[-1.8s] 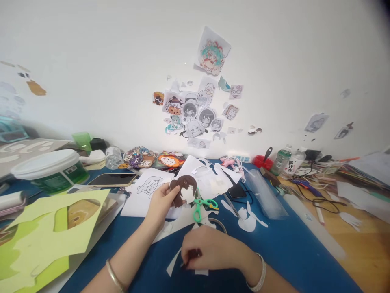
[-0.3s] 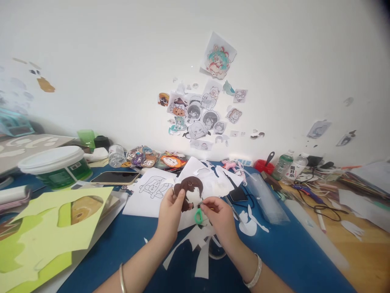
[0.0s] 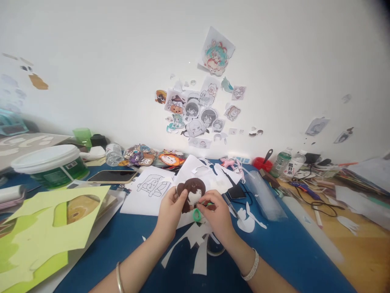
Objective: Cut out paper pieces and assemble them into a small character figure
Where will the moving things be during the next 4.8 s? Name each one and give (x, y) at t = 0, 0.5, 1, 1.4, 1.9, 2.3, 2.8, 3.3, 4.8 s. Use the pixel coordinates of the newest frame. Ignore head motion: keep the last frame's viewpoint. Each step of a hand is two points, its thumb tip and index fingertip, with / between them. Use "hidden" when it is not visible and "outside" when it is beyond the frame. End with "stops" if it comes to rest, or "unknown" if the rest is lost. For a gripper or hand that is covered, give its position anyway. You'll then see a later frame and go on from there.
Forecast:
left hand: (190, 189)/(187, 193) (189, 188)/(186, 193) (192, 189)/(189, 196) (193, 190)/(189, 195) (191, 189)/(188, 195) (193, 189)/(191, 194) (194, 189)/(193, 197) (192, 188)/(192, 197) (194, 191)/(190, 185)
right hand: (200, 205)/(199, 204) (203, 203)/(196, 201) (198, 209)/(199, 198) (201, 207)/(199, 207) (201, 205)/(197, 209) (211, 193)/(209, 190) (211, 193)/(211, 198) (210, 192)/(211, 199) (211, 192)/(212, 192)

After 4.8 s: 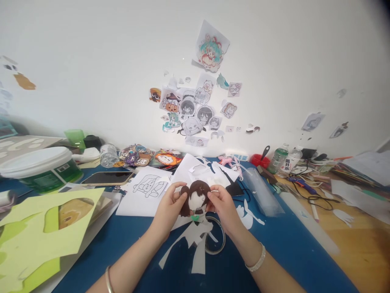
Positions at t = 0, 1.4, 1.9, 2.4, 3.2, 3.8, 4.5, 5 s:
large brown paper hair cutout: (196, 192) (196, 195) (195, 197) (196, 196) (197, 198) (194, 198) (187, 192) (178, 188)
small brown paper hair strand: (205, 202) (206, 204) (206, 206) (207, 206) (208, 207) (205, 208) (204, 205) (212, 194)
left hand: (190, 191)/(187, 185) (191, 192)/(187, 189) (190, 192)/(187, 188) (193, 191)/(188, 187) (192, 192)/(192, 190) (195, 192)/(193, 190) (186, 188)/(183, 185) (174, 183)/(174, 181)
right hand: (208, 191)/(209, 191) (208, 194)/(205, 189) (208, 194)/(207, 193) (206, 194)/(205, 193) (206, 193)/(207, 196) (203, 194)/(200, 190) (198, 207)/(198, 201) (207, 197)/(206, 194)

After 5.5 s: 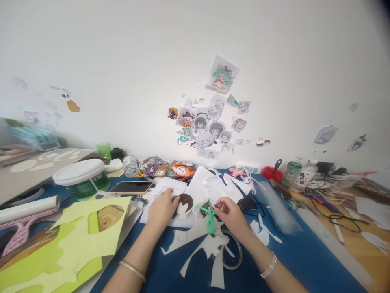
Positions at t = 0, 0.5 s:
small brown paper hair strand: (222, 208) (184, 212)
right hand: (217, 209)/(216, 207) (182, 219)/(181, 212)

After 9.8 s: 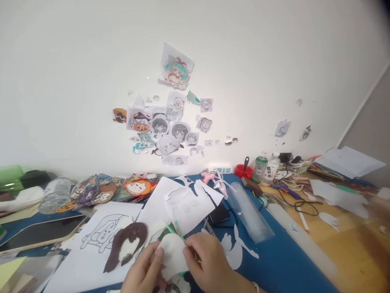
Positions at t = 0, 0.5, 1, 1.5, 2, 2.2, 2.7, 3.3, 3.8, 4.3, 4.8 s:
white paper face cutout: (172, 255) (167, 266) (171, 262) (183, 261) (189, 248) (191, 248) (185, 257) (182, 250) (188, 239) (182, 254) (179, 252)
right hand: (189, 248)/(189, 256) (180, 273)/(184, 283) (186, 265)/(185, 274) (181, 264)/(179, 272) (191, 235)/(186, 243) (190, 238)/(183, 242) (182, 260)/(174, 265) (185, 249)/(179, 250) (194, 227)/(187, 223) (187, 256)/(195, 263) (189, 244)/(185, 228)

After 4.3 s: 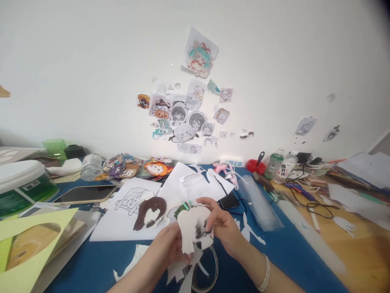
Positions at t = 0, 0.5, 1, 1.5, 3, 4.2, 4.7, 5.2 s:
white paper face cutout: (195, 227) (192, 226) (204, 205) (209, 201) stops
pink glue gun: (222, 168) (222, 168) (222, 168) (222, 168) (222, 168) (215, 168) (214, 165) (224, 148)
left hand: (189, 220)/(196, 230) (180, 212)/(184, 226) (182, 216)/(187, 226) (190, 239)/(188, 222) (188, 233)/(191, 240) (185, 240)/(191, 228) (180, 231)/(191, 226) (181, 232)/(191, 237)
right hand: (204, 226)/(209, 233) (204, 218)/(201, 205) (218, 199)/(216, 200) (191, 237)/(187, 229) (198, 230)/(198, 231) (215, 174)/(213, 170) (212, 171)/(211, 167) unknown

